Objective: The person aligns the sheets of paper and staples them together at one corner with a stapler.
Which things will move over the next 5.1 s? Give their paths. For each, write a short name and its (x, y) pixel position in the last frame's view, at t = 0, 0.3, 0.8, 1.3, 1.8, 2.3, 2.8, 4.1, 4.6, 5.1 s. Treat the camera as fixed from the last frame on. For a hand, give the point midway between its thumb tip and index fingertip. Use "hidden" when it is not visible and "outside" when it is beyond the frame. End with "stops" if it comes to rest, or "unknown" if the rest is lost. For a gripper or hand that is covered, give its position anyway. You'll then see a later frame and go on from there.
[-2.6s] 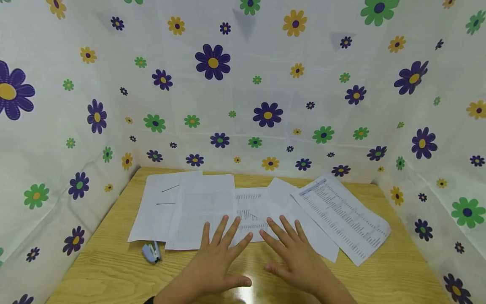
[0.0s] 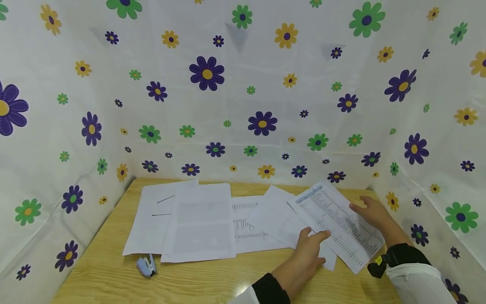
printed table sheet with blue header: (338, 224) (338, 224) (334, 225) (334, 224) (327, 217) (313, 211) (294, 211) (253, 250) (251, 256) (249, 257)
left hand: (307, 224) (307, 223) (306, 222) (303, 221) (306, 219) (278, 209) (257, 202) (219, 226) (216, 229) (213, 232)
right hand: (341, 198) (344, 203) (341, 207) (343, 207) (341, 206) (326, 205) (308, 200) (272, 229) (269, 234) (268, 237)

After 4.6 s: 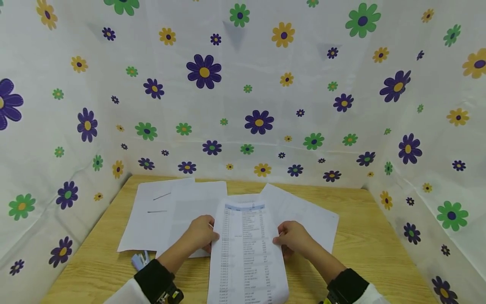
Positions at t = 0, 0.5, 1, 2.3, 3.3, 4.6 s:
left hand: (212, 227) (209, 230) (208, 231) (252, 235) (292, 246) (292, 236)
right hand: (265, 232) (263, 235) (264, 236) (275, 223) (289, 204) (293, 199)

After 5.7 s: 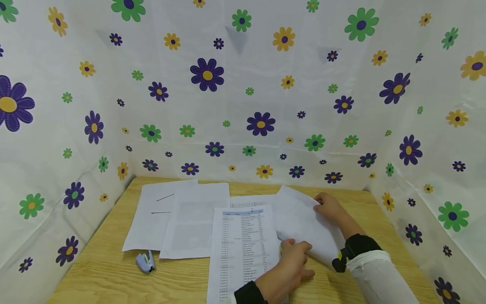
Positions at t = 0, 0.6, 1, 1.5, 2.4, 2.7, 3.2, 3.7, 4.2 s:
plain white paper sheet: (306, 225) (315, 225) (315, 225) (317, 220) (303, 213) (297, 214) (284, 218) (269, 221) (258, 234)
left hand: (292, 236) (300, 231) (303, 233) (306, 227) (285, 216) (268, 215) (253, 217) (234, 209) (224, 223)
right hand: (303, 201) (316, 203) (319, 205) (325, 204) (313, 197) (308, 198) (297, 204) (285, 209) (277, 217)

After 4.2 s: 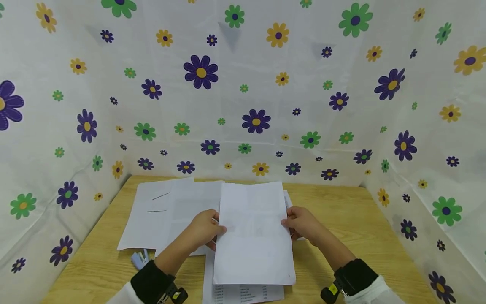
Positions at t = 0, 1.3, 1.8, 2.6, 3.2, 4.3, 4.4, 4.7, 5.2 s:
plain white paper sheet: (254, 231) (235, 249) (235, 248) (236, 249) (217, 255) stops
left hand: (219, 221) (204, 245) (201, 242) (205, 240) (196, 229) (165, 213) (165, 213) (164, 210) (160, 208)
right hand: (272, 215) (260, 231) (262, 227) (261, 229) (254, 217) (215, 194) stops

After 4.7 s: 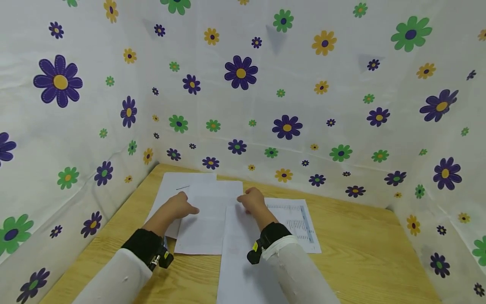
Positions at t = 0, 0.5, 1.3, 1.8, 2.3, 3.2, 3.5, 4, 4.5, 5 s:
white sheet with faint gray blocks: (210, 216) (212, 213) (209, 194) (208, 183) (222, 165) (256, 202) (257, 220) (255, 244) (255, 251) (255, 253)
left hand: (187, 202) (183, 199) (176, 186) (173, 173) (183, 159) (217, 176) (220, 192) (219, 219) (219, 230) (218, 234)
right hand: (235, 194) (234, 194) (231, 187) (232, 179) (247, 162) (283, 181) (282, 195) (276, 219) (275, 225) (275, 228)

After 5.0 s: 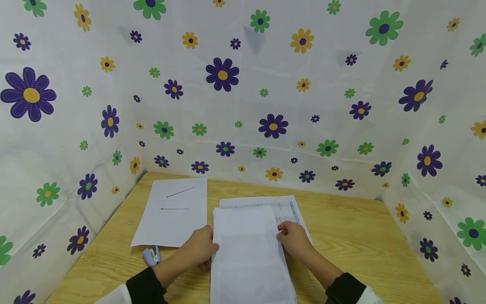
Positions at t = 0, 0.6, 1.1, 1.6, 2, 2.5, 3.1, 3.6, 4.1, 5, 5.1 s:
printed list sheet with blue stripe: (281, 213) (281, 213) (281, 213) (281, 213) (281, 213) (283, 218) (288, 221) (285, 220) (284, 217) (284, 210) (284, 207)
left hand: (210, 238) (208, 238) (209, 234) (211, 232) (213, 230) (228, 218) (247, 205) (239, 195) (238, 198) (239, 192) (239, 190)
right hand: (268, 228) (267, 228) (269, 229) (269, 230) (271, 229) (288, 220) (297, 223) (294, 222) (291, 223) (294, 211) (296, 208)

